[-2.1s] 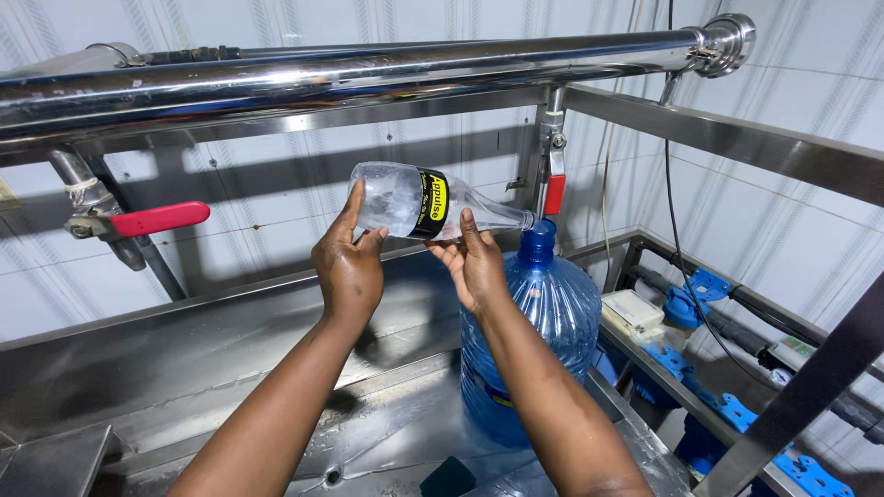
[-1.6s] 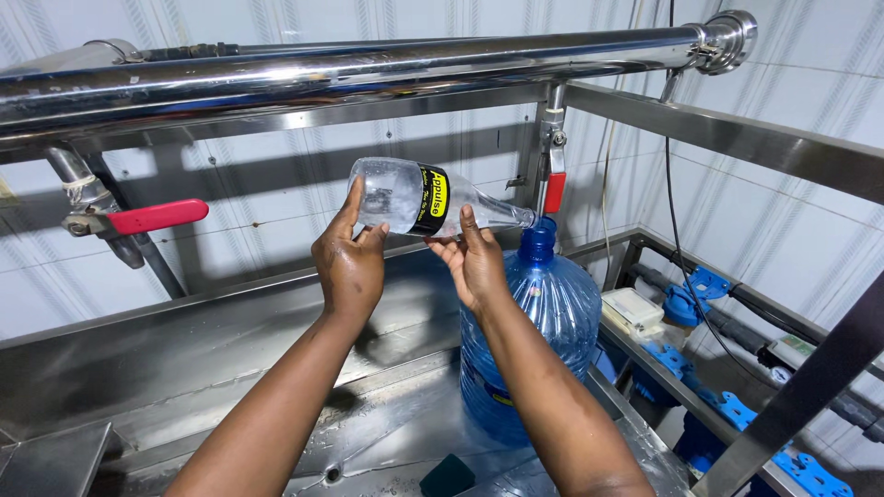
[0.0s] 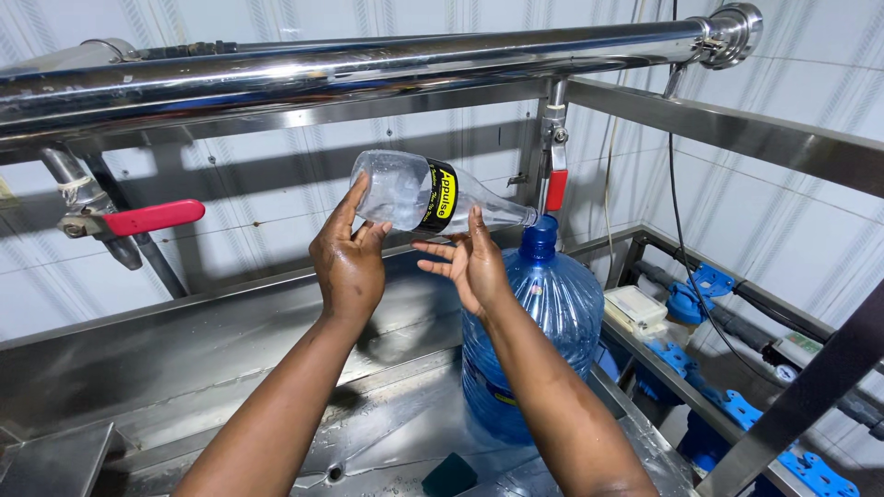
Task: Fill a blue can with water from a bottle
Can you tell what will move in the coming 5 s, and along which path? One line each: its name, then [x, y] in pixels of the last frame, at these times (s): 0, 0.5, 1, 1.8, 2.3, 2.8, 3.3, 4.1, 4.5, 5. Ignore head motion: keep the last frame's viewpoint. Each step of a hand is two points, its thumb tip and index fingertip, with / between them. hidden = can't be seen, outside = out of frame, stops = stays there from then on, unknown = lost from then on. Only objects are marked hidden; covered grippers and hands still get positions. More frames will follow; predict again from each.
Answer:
clear bottle with black and yellow label: [435, 196] [435, 195] [436, 192] [438, 190] [444, 187] [449, 182] [447, 195] [237, 441] [254, 471] [266, 469]
red valve lever: [152, 217] [152, 217] [152, 217] [152, 217] [152, 217] [152, 217] [152, 217] [25, 136] outside outside
left hand: [388, 223]/[365, 178] [388, 222]/[367, 177] [389, 218]/[371, 173] [390, 214]/[374, 167] [395, 210]/[381, 161] [405, 205]/[382, 158] [403, 226]/[368, 181] [98, 144]/outside [214, 403]/[154, 380] [269, 485]/[250, 458]
right hand: [478, 201]/[456, 236] [476, 204]/[444, 222] [477, 205]/[438, 218] [481, 205]/[440, 211] [484, 206]/[443, 208] [490, 203]/[444, 207] [497, 203]/[442, 209] [249, 458]/[263, 394] [264, 491]/[285, 439] outside/[317, 428]

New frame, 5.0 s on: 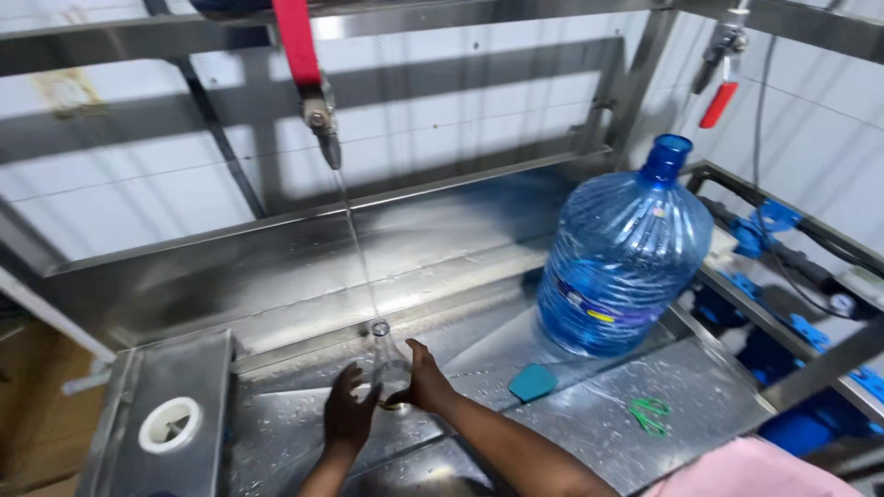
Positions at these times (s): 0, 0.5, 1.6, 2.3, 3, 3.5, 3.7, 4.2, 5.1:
blue plastic cap: outside outside outside outside outside [351, 418] [388, 406] [438, 380] [552, 348]
green scissors: [648, 414] hidden outside hidden hidden hidden hidden hidden hidden
round blue and white sticker: hidden hidden hidden hidden hidden [379, 409] [413, 394] [515, 341] [555, 344]
left hand: [379, 385]/[357, 363] [458, 395]/[460, 384] outside [493, 420]/[494, 414] outside/[153, 491] [350, 422]/[358, 376] [391, 417]/[389, 371] [448, 385]/[439, 354] [522, 343]/[543, 294]
right hand: [385, 403]/[409, 341] [617, 413]/[619, 383] outside [585, 366]/[579, 365] outside/[316, 496] [364, 437]/[381, 403] [415, 414]/[421, 402] [524, 350]/[521, 350] [557, 390]/[580, 336]

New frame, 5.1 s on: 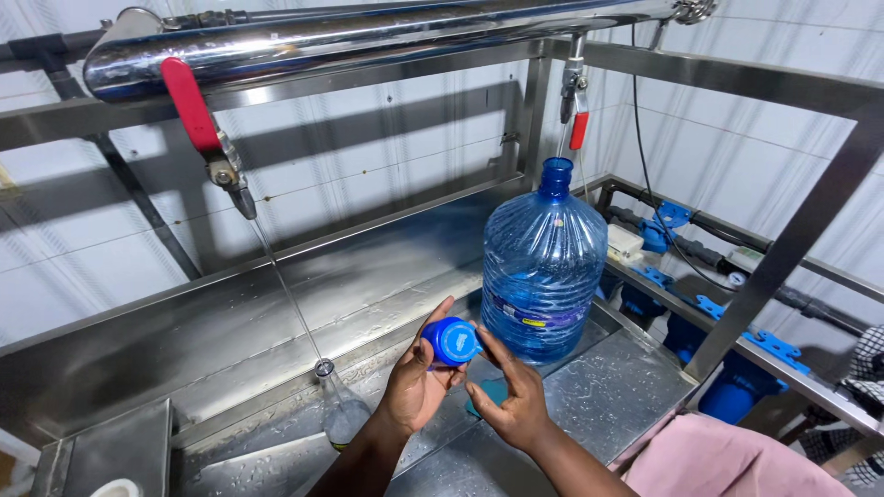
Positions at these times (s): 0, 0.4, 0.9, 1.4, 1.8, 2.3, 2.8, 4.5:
blue plastic cap: [450, 342] [448, 346] [444, 344] [416, 348] [383, 374] [291, 434] outside hidden
left hand: [423, 343]/[449, 300] [423, 346]/[449, 302] [425, 345]/[443, 302] [428, 353]/[434, 322] [374, 362]/[401, 337] [317, 406]/[334, 371] outside [335, 442]/[347, 402]
right hand: [468, 383]/[481, 330] [466, 390]/[477, 341] [461, 383]/[455, 352] [419, 400]/[426, 335] [381, 404]/[402, 339] [302, 452]/[302, 371] outside/[309, 468] [332, 424]/[326, 431]

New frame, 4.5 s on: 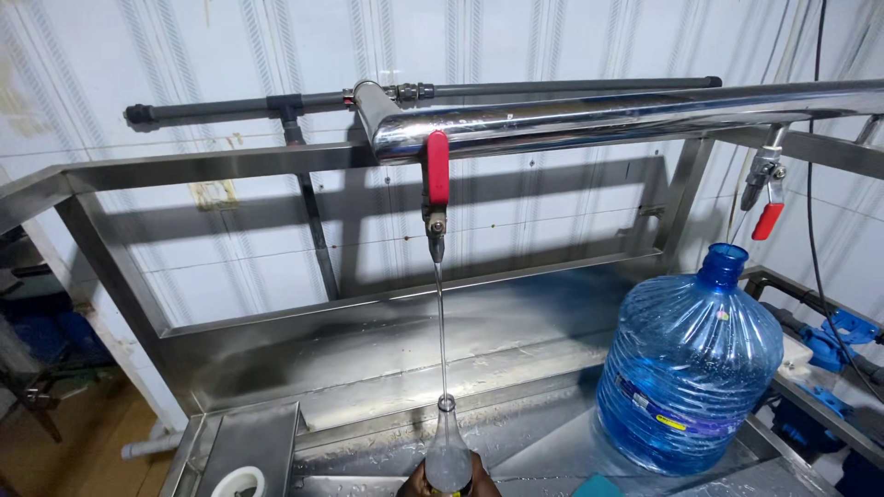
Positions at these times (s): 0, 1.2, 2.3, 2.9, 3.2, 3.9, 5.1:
clear bottle with black and yellow label: [447, 456] [441, 340] [439, 339] [433, 345] [435, 340] [439, 337] [429, 333]
red valve lever: [767, 221] [767, 221] [767, 221] [747, 208] [705, 197] [711, 178] hidden
left hand: [467, 491]/[476, 451] [444, 370]/[426, 338] [461, 367]/[423, 328] [451, 377]/[418, 343] [452, 375]/[418, 343] [456, 374]/[421, 338] [443, 368]/[411, 333]
right hand: [442, 469]/[433, 473] [429, 391]/[453, 345] [568, 304]/[559, 276] [729, 228]/[701, 193] [705, 196]/[698, 174] [683, 197]/[693, 157] [722, 226]/[687, 190]

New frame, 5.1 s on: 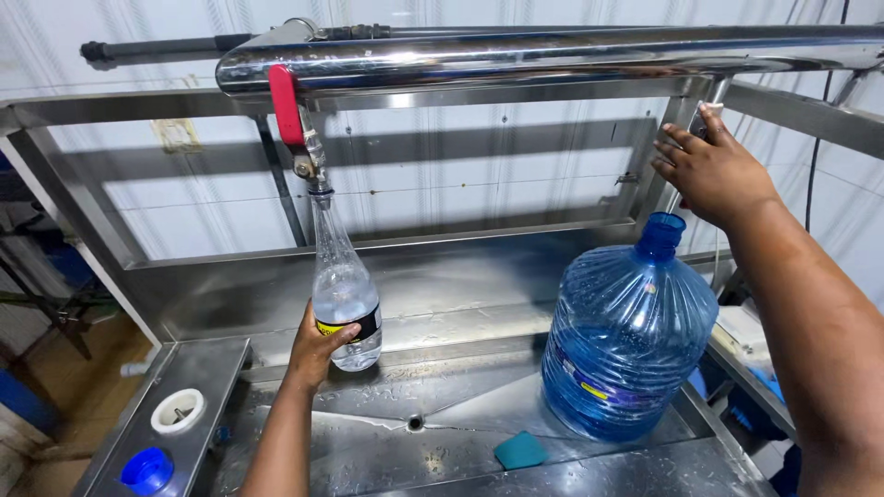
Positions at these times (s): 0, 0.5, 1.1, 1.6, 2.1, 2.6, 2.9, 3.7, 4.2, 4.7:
clear bottle with black and yellow label: [344, 293] [346, 295] [350, 299] [351, 299] [360, 301] [350, 298] [358, 302] [359, 303] [358, 320] [452, 324]
red valve lever: [286, 105] [286, 105] [286, 105] [286, 105] [286, 105] [286, 105] [286, 105] [283, 101] [362, 156] [357, 177]
red valve lever: hidden [656, 135] [708, 195] stops
left hand: [358, 328]/[340, 291] [360, 333]/[340, 295] [364, 337]/[342, 300] [362, 339]/[341, 301] [320, 334]/[365, 321] [315, 345]/[359, 319] [316, 344]/[360, 327] [323, 346]/[365, 326] [324, 360]/[359, 341] [413, 358]/[431, 344]
right hand: [685, 203]/[652, 160] [632, 156]/[652, 105] [600, 221]/[602, 189] [328, 368]/[379, 285] [325, 356]/[387, 289] [324, 363]/[367, 293] [363, 317]/[390, 250] [344, 153]/[259, 122] [365, 197]/[331, 153] [444, 350]/[484, 296]

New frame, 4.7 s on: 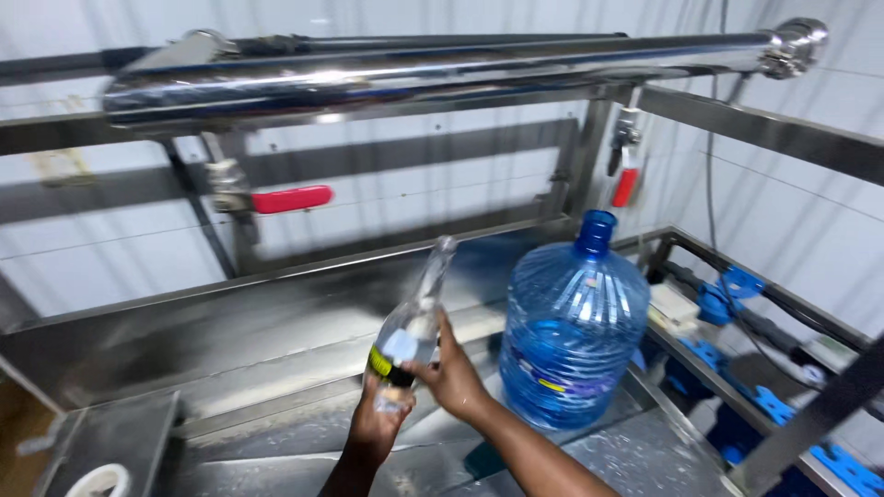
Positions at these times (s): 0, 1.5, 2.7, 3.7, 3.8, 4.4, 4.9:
clear bottle with black and yellow label: [407, 335] [506, 217] [509, 210] [509, 203] [509, 202] [513, 198] [517, 191]
left hand: [371, 376]/[388, 359] [486, 219]/[432, 199] [495, 207]/[438, 187] [500, 201]/[439, 177] [500, 199]/[438, 177] [497, 189]/[438, 168] [502, 176]/[441, 158]
right hand: [403, 364]/[437, 304] [530, 222]/[518, 221] [531, 219]/[516, 215] [532, 222]/[514, 219] [526, 230]/[517, 224] [587, 249]/[626, 227] [571, 250]/[607, 231]

